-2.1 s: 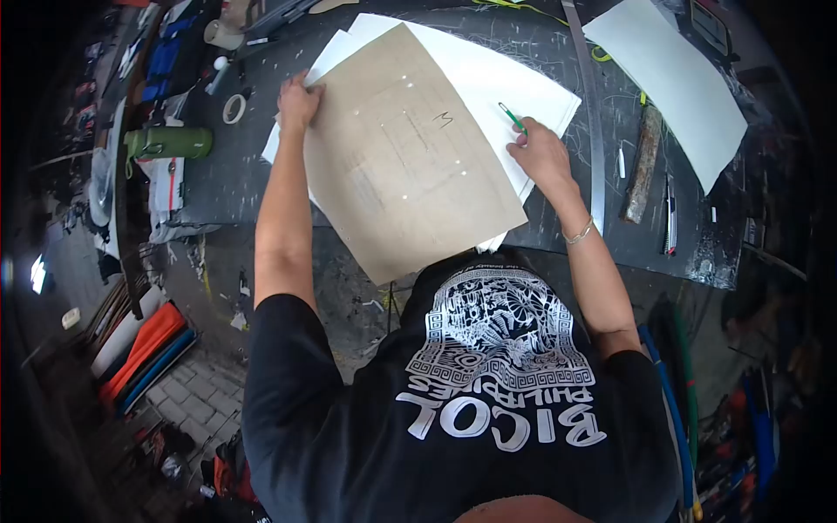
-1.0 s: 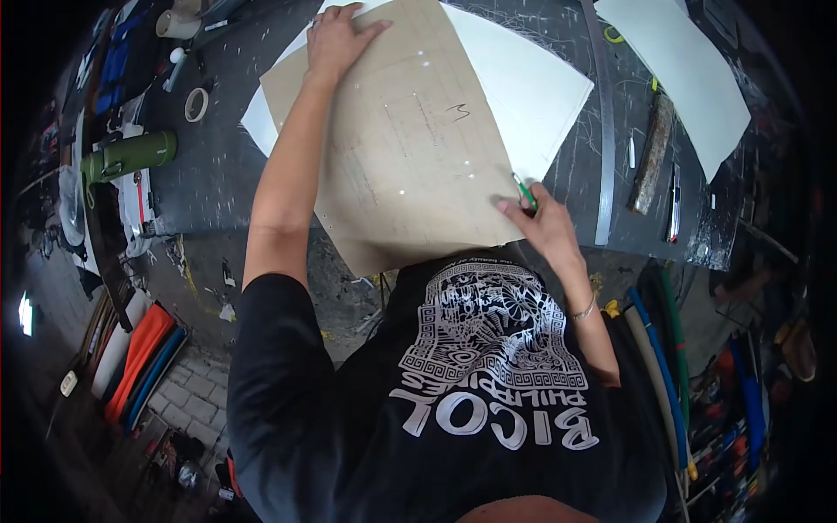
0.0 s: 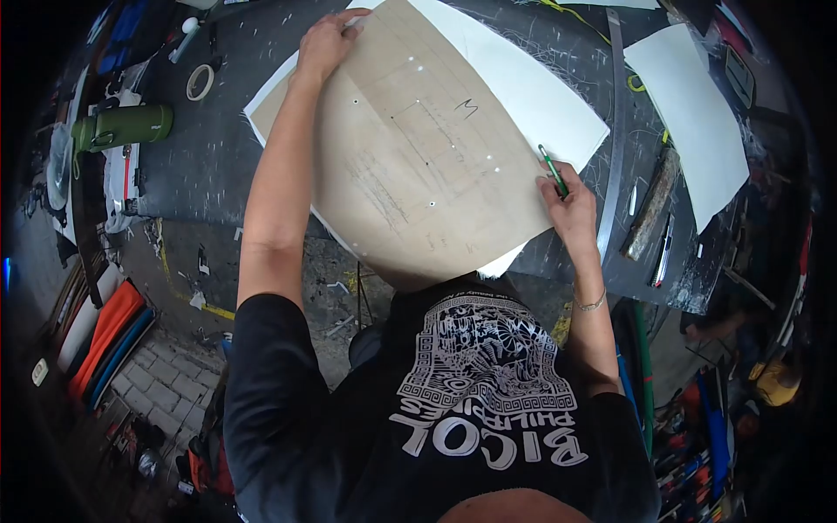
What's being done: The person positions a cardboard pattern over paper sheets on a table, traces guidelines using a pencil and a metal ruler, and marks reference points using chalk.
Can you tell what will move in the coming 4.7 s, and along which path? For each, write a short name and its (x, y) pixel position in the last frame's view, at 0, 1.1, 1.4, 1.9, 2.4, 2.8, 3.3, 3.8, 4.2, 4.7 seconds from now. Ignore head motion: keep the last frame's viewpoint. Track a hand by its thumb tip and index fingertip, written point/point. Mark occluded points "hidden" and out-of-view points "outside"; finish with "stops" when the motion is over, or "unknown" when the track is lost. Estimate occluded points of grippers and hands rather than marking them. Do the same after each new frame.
brown cardboard pattern marked M: (412, 150) (406, 142) (405, 142) (403, 143) (394, 143) (392, 135) (392, 132) (391, 134) (391, 138) (413, 165)
green pencil: (555, 174) (553, 172) (553, 173) (563, 89) (456, 18) outside outside outside (493, 2) (598, 169)
left hand: (358, 24)/(366, 8) (350, 26)/(369, 12) (350, 26)/(368, 12) (344, 28)/(363, 15) (343, 28)/(361, 16) (349, 27)/(363, 15) (351, 26)/(362, 15) (352, 25)/(362, 15) (348, 23)/(358, 12) (500, 185)/(502, 146)
right hand: (543, 180)/(549, 165) (540, 178)/(544, 167) (539, 178)/(542, 166) (548, 74)/(528, 84) outside outside outside outside outside/(467, 8) (588, 176)/(573, 173)

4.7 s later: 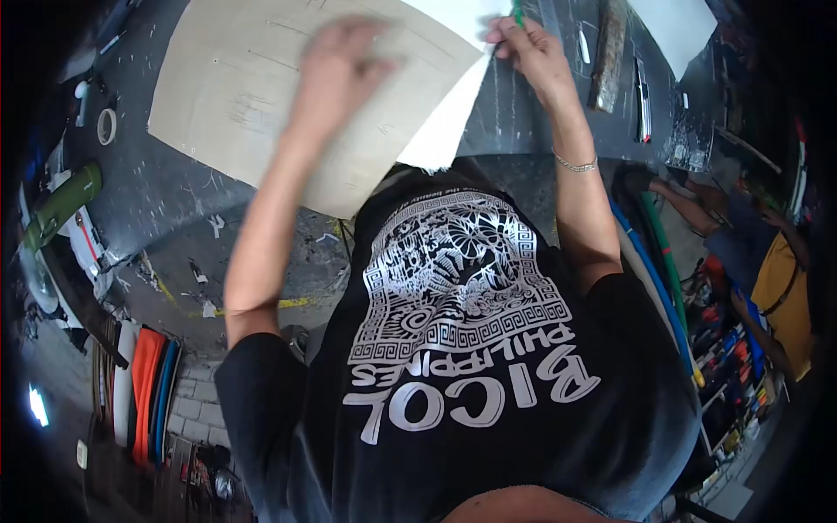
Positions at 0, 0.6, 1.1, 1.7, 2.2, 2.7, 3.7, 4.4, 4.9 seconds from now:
brown cardboard pattern marked M: (288, 85) (322, 100) (321, 103) (322, 98) (320, 101) (313, 106) hidden (296, 105) (238, 124)
green pencil: (518, 13) (471, 29) (467, 32) hidden hidden (512, 96) (504, 101) (564, 93) (569, 110)
long metal ruler: outside outside outside outside outside outside outside outside (575, 46)
left hand: (394, 63)/(381, 24) (457, 108)/(427, 53) (424, 113)/(445, 91) (430, 111)/(445, 92) stops
right hand: (507, 23)/(490, 28) (458, 40)/(460, 44) (462, 52)/(468, 39) (460, 49)/(463, 35) (485, 36)/(481, 34) (475, 94)/(476, 86) (467, 99)/(471, 93) (535, 73)/(530, 60) (555, 94)/(571, 80)

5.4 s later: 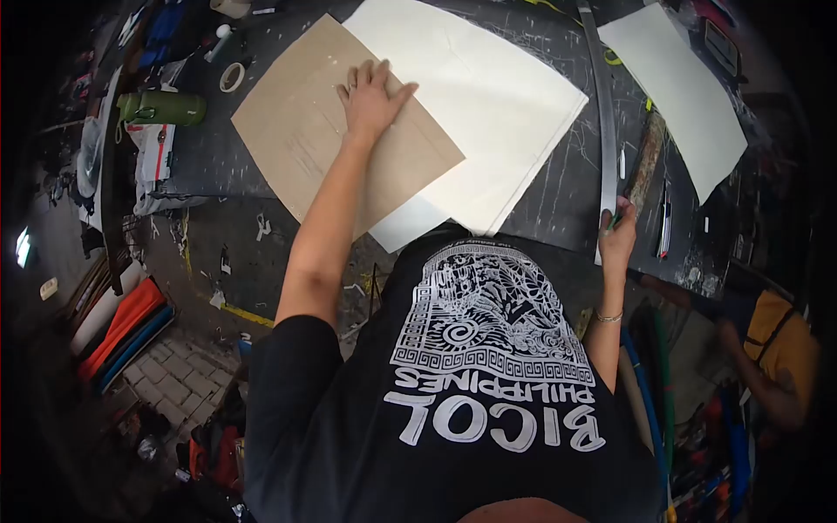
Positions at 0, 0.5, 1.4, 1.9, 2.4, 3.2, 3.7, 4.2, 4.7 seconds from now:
green pencil: (615, 220) (605, 256) (562, 191) (556, 195) stops
long metal ruler: (607, 118) (587, 151) (465, 120) (465, 118) (462, 116) (433, 86) (432, 77) (433, 78) (444, 89)
left hand: (413, 89)/(383, 63) (417, 80)/(387, 56) (435, 115)/(393, 56) unknown
right hand: (609, 211)/(620, 199) (585, 232)/(603, 226) (541, 179)/(541, 176) (531, 186)/(534, 184) stops

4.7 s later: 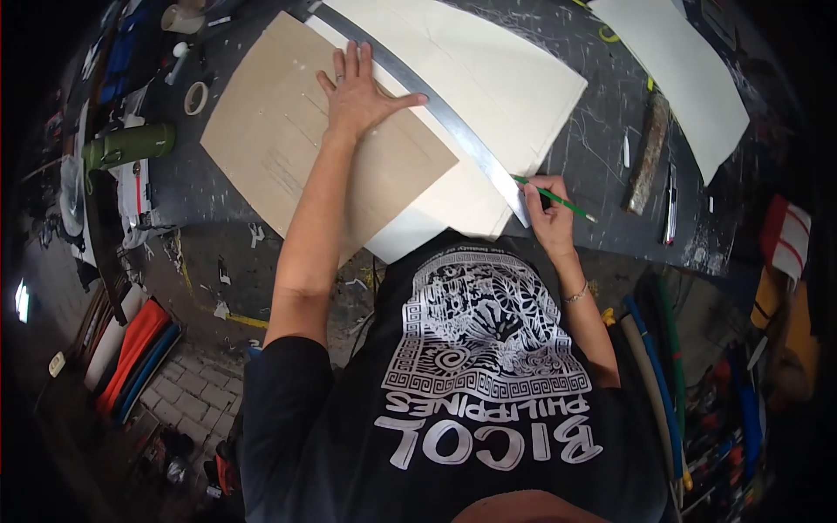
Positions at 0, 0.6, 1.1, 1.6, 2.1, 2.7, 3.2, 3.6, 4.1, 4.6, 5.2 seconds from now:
green pencil: (555, 199) (553, 198) (551, 200) (558, 189) (427, 45) (358, 1) (409, 31) (527, 166) (586, 210) (561, 228) (608, 263)
long metal ruler: (429, 99) (435, 108) (430, 105) (429, 97) (428, 91) (430, 89) (450, 110) (434, 105) (436, 113) (474, 114) (600, 129)
right hand: (528, 186)/(529, 183) (525, 186)/(529, 185) (523, 187)/(527, 182) (533, 179)/(534, 179) (408, 39)/(402, 29) (343, 10)/(343, 5) (391, 40)/(388, 31) (513, 169)/(508, 156) (576, 209)/(571, 191) (547, 234)/(562, 224) (602, 256)/(613, 254)

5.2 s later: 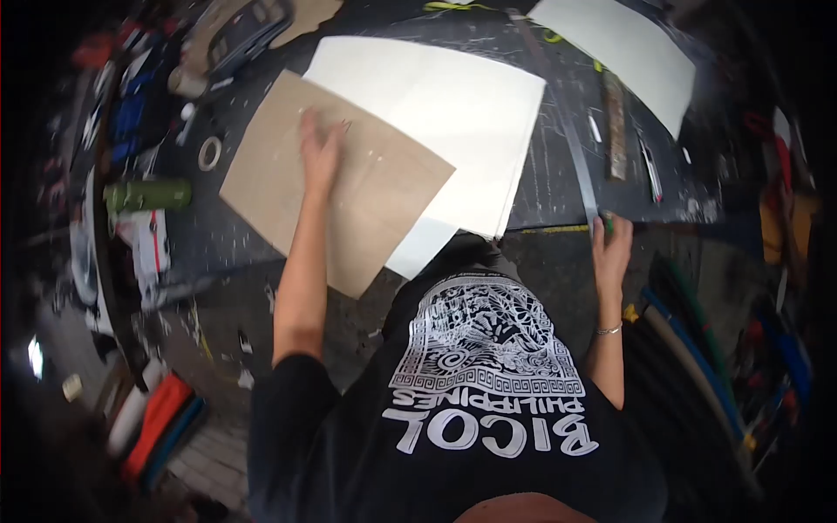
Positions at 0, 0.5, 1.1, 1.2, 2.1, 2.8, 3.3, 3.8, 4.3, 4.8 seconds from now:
brown cardboard pattern marked M: (335, 178) (335, 178) (329, 178) (327, 170) (364, 85) (406, 26) stops
green pencil: (607, 225) (447, 236) (447, 205) (444, 191) (569, 17) (670, 22) (695, 53) (702, 101) (697, 116) (697, 118)
large white sheet: (429, 120) (428, 114) (442, 112) (442, 107) (498, 79) (583, 5) (615, 32) (622, 48) (622, 58) (625, 60)
left hand: (337, 126)/(314, 110) (283, 268)/(278, 272) (301, 245)/(300, 232) (302, 243)/(301, 227) (384, 119)/(396, 121) (530, 26)/(553, 50) (581, 25)/(581, 36) (583, 36)/(577, 43) (578, 35)/(569, 38) (568, 25)/(561, 31)
right hand: (599, 219)/(608, 216) (436, 240)/(436, 246) (435, 224)/(435, 206) (435, 210)/(433, 193) (571, 37)/(561, 13) (659, 23)/(663, 7) (682, 53)/(687, 43) (684, 91)/(688, 95) (681, 107)/(684, 111) (682, 110)/(682, 113)

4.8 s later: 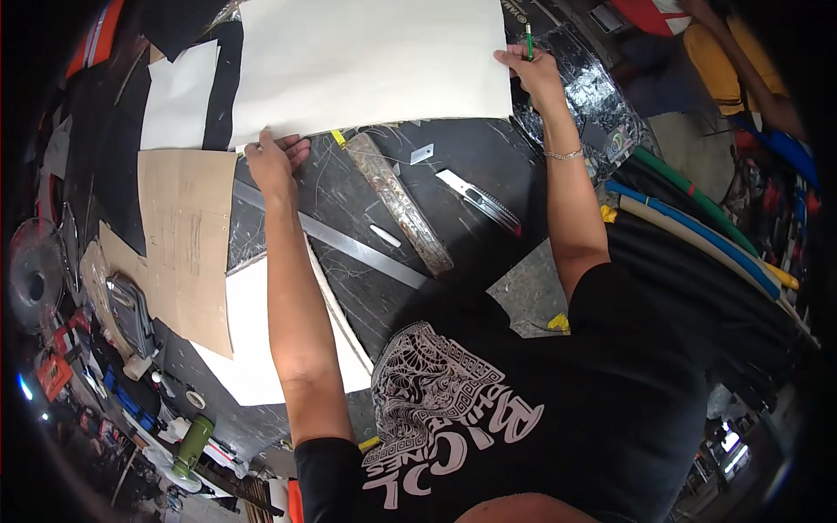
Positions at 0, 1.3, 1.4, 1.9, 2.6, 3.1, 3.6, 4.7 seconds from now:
green pencil: (528, 43) (580, 106) (627, 157) hidden outside outside hidden hidden
large white sheet: (373, 60) (355, 58) stops
left hand: (266, 130)/(273, 134) (270, 248)/(277, 241) (272, 257)/(279, 247) outside outside (228, 486)/(201, 469) (297, 342)/(269, 329) unknown
right hand: (496, 54)/(502, 54) (536, 122)/(507, 100) (561, 156)/(516, 131) unknown

